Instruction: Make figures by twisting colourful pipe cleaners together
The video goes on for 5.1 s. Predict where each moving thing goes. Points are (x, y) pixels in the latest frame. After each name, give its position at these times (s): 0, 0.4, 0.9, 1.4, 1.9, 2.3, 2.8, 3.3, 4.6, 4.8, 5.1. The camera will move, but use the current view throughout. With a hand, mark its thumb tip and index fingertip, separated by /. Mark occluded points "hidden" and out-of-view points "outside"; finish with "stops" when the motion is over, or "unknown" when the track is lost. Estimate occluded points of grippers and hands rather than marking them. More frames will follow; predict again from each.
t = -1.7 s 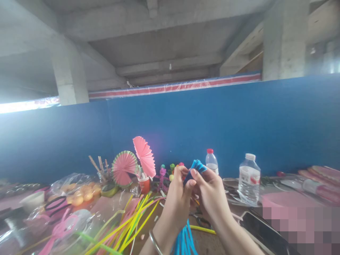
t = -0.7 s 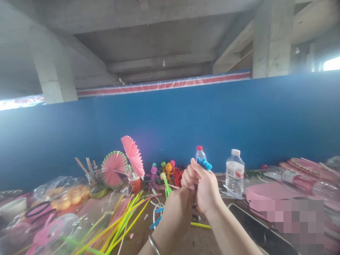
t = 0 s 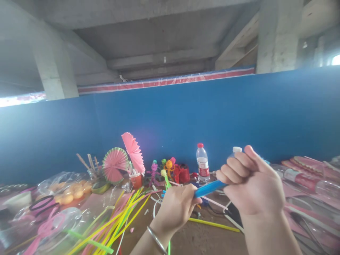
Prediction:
bundle of blue pipe cleaners: (207, 189) (213, 184) (207, 182) (209, 179) (217, 185) (193, 187) (171, 174) (183, 178) (169, 175) (161, 179) (146, 203)
left hand: (198, 197)/(198, 198) (194, 192)/(191, 202) (180, 188)/(180, 205) (174, 187)/(177, 200) (161, 184)/(166, 174) (196, 193)/(198, 202) (175, 169)/(173, 181) (181, 186)/(176, 198) (159, 176)/(163, 173) (151, 177)/(157, 172) (141, 188)/(147, 187)
right hand: (246, 148)/(253, 173) (271, 148)/(279, 169) (251, 153)/(263, 169) (263, 158)/(272, 170) (253, 144)/(258, 165) (219, 152)/(219, 177) (221, 149)/(236, 140) (186, 170)/(186, 174) (174, 174)/(179, 192) (169, 179)/(172, 199) (148, 216)/(150, 238)

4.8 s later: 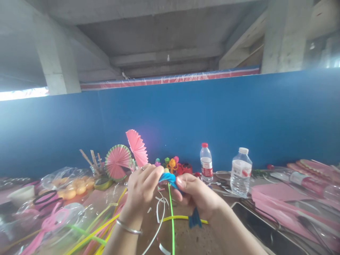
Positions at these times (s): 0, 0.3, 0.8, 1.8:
bundle of blue pipe cleaners: (168, 178) (155, 201) (171, 168) (185, 242)
left hand: (159, 175)/(164, 170) (149, 186)/(155, 185) (166, 171)/(167, 172) (180, 246)/outside
right hand: (178, 178)/(181, 199) (158, 216)/(159, 238) (173, 179)/(174, 166) (193, 222)/(194, 222)

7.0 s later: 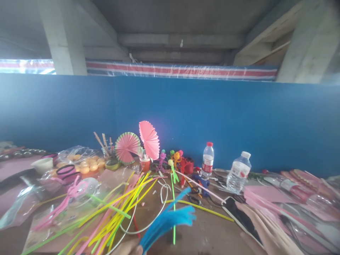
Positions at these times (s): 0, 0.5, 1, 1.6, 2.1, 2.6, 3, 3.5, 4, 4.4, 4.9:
bundle of blue pipe cleaners: hidden (183, 201) (181, 202) (177, 205) (172, 203) (175, 204) (178, 204) (171, 201) (161, 201) (158, 197) (158, 197)
right hand: (243, 232)/(237, 206) (182, 201)/(179, 204) (183, 203)/(180, 198) (181, 205)/(180, 204) (185, 200)/(185, 198) (182, 203)/(181, 207) (181, 207)/(180, 209) (181, 209)/(181, 211) (183, 209)/(184, 209) (183, 205)/(186, 207) (186, 200)/(185, 203)

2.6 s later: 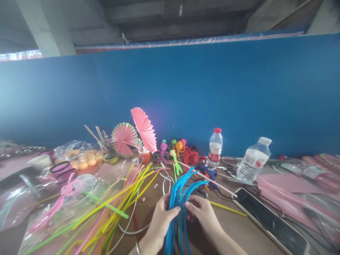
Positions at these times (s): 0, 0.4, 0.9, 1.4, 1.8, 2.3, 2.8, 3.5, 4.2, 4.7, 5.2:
bundle of blue pipe cleaners: (176, 204) (179, 204) (171, 201) (161, 199) (156, 197) (156, 197) (160, 199) (153, 206) stops
pair of blue pipe cleaners: hidden hidden (188, 200) (189, 200) (189, 199) (189, 200) (190, 198) (198, 196) (195, 195) (190, 190) (196, 194)
left hand: (181, 206)/(178, 196) (183, 210)/(180, 197) (175, 199)/(173, 193) (166, 201)/(160, 185) (184, 210)/(184, 204) (173, 198)/(172, 197) (167, 197)/(167, 193) (189, 218)/(187, 221) (166, 196)/(167, 200) (179, 192)/(176, 190) (196, 200)/(194, 198)
right hand: (185, 201)/(184, 204) (183, 205)/(182, 206) (184, 206)/(184, 208) (187, 206)/(188, 205) (186, 202)/(189, 205) (189, 198)/(188, 199) (189, 198)/(188, 202) (200, 194)/(199, 195) (206, 197)/(203, 195) (209, 201)/(209, 195) (203, 199)/(203, 198)

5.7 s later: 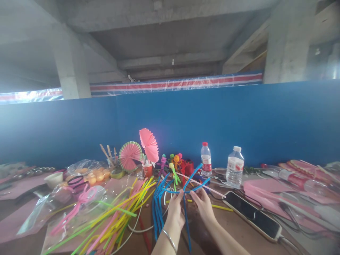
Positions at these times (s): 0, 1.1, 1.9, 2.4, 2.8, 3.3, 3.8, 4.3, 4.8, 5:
left hand: (185, 190)/(184, 193) (187, 191)/(184, 189) (186, 190)/(185, 190) (181, 187)/(183, 187) (182, 188)/(183, 192) (184, 189)/(185, 183) (181, 187)/(181, 187) (179, 187)/(179, 192) (177, 187)/(177, 193) (175, 185)/(173, 187)
right hand: (192, 192)/(194, 196) (192, 193)/(188, 188) (193, 191)/(190, 191) (192, 191)/(191, 196) (190, 194)/(189, 195) (191, 194)/(191, 194) (190, 194)/(191, 198) stops

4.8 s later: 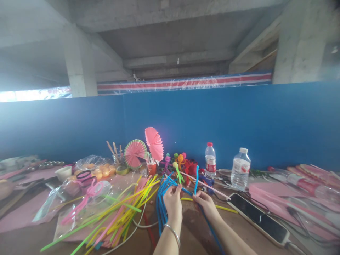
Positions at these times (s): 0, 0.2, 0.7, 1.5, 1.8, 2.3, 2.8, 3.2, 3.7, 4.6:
left hand: (181, 185)/(181, 191) (179, 184)/(178, 185) (176, 182)/(175, 182) (183, 184)/(184, 182) (184, 186)/(185, 187) (180, 185)/(181, 189) (180, 185)/(182, 189) (180, 185)/(181, 190) (168, 182)/(168, 187) (168, 184)/(168, 186)

